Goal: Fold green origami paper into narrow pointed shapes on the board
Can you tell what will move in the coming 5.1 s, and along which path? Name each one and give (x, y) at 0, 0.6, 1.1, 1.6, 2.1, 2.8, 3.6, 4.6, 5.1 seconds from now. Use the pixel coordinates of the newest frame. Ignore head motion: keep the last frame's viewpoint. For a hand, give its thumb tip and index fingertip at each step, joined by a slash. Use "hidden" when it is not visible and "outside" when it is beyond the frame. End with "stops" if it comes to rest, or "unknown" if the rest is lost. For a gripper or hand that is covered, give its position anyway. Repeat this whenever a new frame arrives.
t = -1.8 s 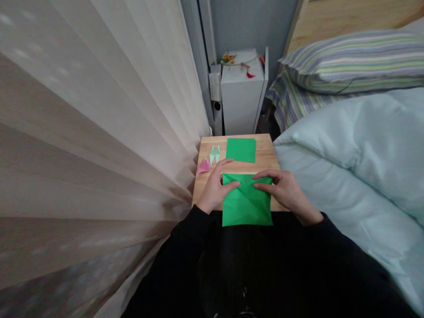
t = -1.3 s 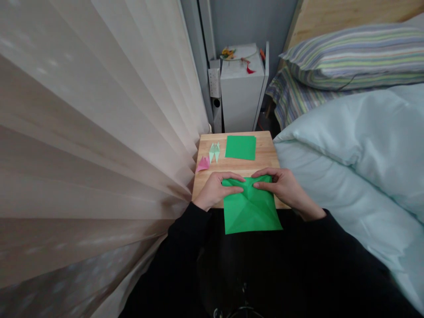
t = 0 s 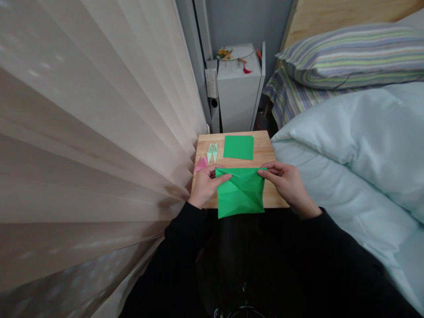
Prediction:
creased green origami paper: (241, 191) (244, 195) (251, 185) (245, 179) (244, 181) (249, 183) (250, 194) (250, 186) (253, 189)
left hand: (232, 177)/(227, 171) (234, 179)/(229, 169) (242, 184)/(236, 174) (245, 185)/(240, 175) (243, 185)/(241, 177) (232, 170)/(233, 167) (249, 193)/(246, 184) (243, 183)/(243, 180) (244, 185)/(242, 182)
right hand: (256, 172)/(259, 171) (258, 169)/(263, 169) (255, 174)/(254, 170) (247, 183)/(243, 181) (246, 185)/(240, 185) (248, 184)/(245, 187) (247, 190)/(248, 196) (246, 187)/(243, 188) (246, 185)/(244, 189)

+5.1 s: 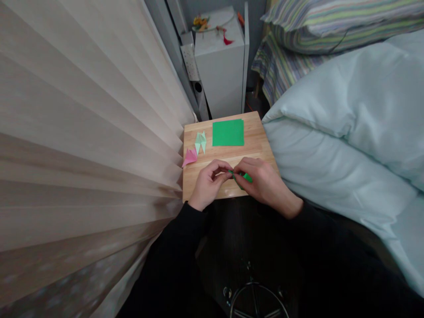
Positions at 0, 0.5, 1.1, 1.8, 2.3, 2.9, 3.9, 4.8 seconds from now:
creased green origami paper: (243, 178) (244, 175) (250, 168) (235, 171) (233, 171) (233, 182) (232, 178) (224, 172)
left hand: (233, 174)/(231, 172) (230, 181)/(234, 180) (228, 181)/(231, 182) (222, 176)/(223, 179) (217, 176)/(221, 179) (223, 179)/(225, 182) (225, 169)/(223, 166) (221, 164)/(217, 167)
right hand: (235, 175)/(234, 178) (236, 177)/(238, 181) (233, 179)/(231, 181) (239, 171)/(239, 176) (241, 172)/(241, 175) (234, 177)/(236, 180) (227, 172)/(226, 174) (240, 145)/(231, 160)

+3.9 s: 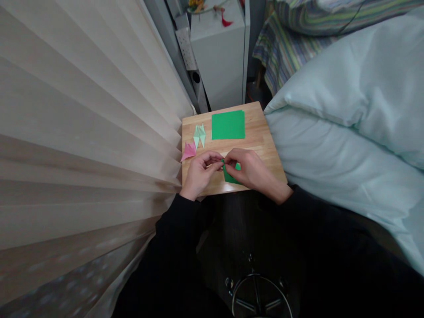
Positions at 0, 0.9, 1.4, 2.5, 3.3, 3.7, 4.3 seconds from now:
creased green origami paper: (232, 172) (223, 166) (227, 169) (241, 173) (235, 173) (231, 175) (230, 174)
left hand: (224, 163)/(223, 160) (221, 157)/(216, 161) (212, 154)/(211, 149) (238, 180)/(237, 165) (234, 178)/(222, 156) (228, 173)/(222, 158) (227, 173)/(226, 158)
right hand: (227, 166)/(226, 168) (240, 136)/(231, 154) (237, 154)/(240, 150) (246, 163)/(249, 158) (242, 163)/(238, 161) (238, 174)/(229, 169) (236, 177)/(227, 172)

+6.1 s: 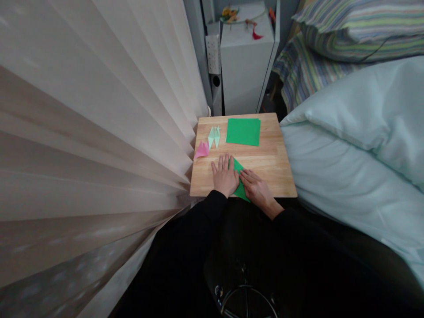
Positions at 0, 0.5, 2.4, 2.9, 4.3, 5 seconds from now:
creased green origami paper: (239, 180) (238, 181) (241, 171) (243, 168) (248, 174) (249, 176)
left hand: (236, 172)/(232, 156) (231, 169)/(232, 158) (240, 166)/(236, 153) (243, 157)/(237, 151) (243, 157)/(238, 159) (244, 155)/(236, 167)
right hand: (246, 183)/(237, 175) (242, 181)/(238, 181) (243, 167)/(238, 158) (245, 158)/(241, 159) (246, 161)/(245, 164) (244, 160)/(245, 165)

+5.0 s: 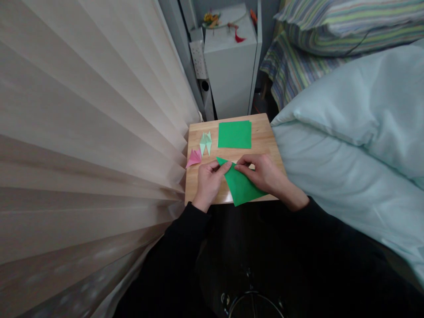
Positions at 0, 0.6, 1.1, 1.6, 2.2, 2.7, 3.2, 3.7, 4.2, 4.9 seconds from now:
creased green origami paper: (241, 183) (241, 183) (240, 182) (240, 177) (241, 189) (240, 195) (239, 190) (238, 194) (239, 190) (242, 193)
left hand: (234, 162)/(227, 174) (228, 160)/(223, 170) (225, 158)/(222, 164) (230, 164)/(228, 160) (234, 165)/(229, 169) (235, 167)/(231, 172) (228, 165)/(223, 170) (235, 171)/(230, 174) (230, 168)/(224, 171) (232, 185)/(235, 188)
right hand: (235, 166)/(236, 172) (236, 166)/(237, 172) (236, 167)/(238, 172) (236, 164)/(237, 170) (233, 169)/(236, 174) (232, 170)/(235, 175) (234, 172)/(238, 176) (234, 175)/(237, 178) (238, 174)/(240, 178) (241, 184)/(240, 188)

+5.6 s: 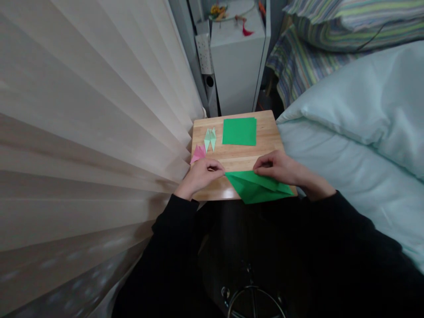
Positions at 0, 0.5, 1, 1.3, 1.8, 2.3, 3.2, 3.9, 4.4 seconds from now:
creased green origami paper: (257, 186) (238, 178) (243, 187) (245, 179) (253, 180) (252, 180) (255, 187) (248, 182) (248, 186)
left hand: (225, 172)/(225, 175) (238, 167)/(234, 163) (239, 173)/(238, 171) (237, 169)/(238, 164) (236, 160)/(243, 169) (241, 158)/(246, 170) (247, 164)/(251, 173) (240, 164)/(241, 171) (242, 166)/(243, 172)
right hand: (254, 172)/(255, 176) (241, 166)/(239, 161) (246, 166)/(243, 169) (251, 156)/(255, 155) (251, 151)/(257, 154) (249, 150)/(253, 160) (253, 144)/(265, 161) (250, 156)/(251, 161) (254, 151)/(255, 156)

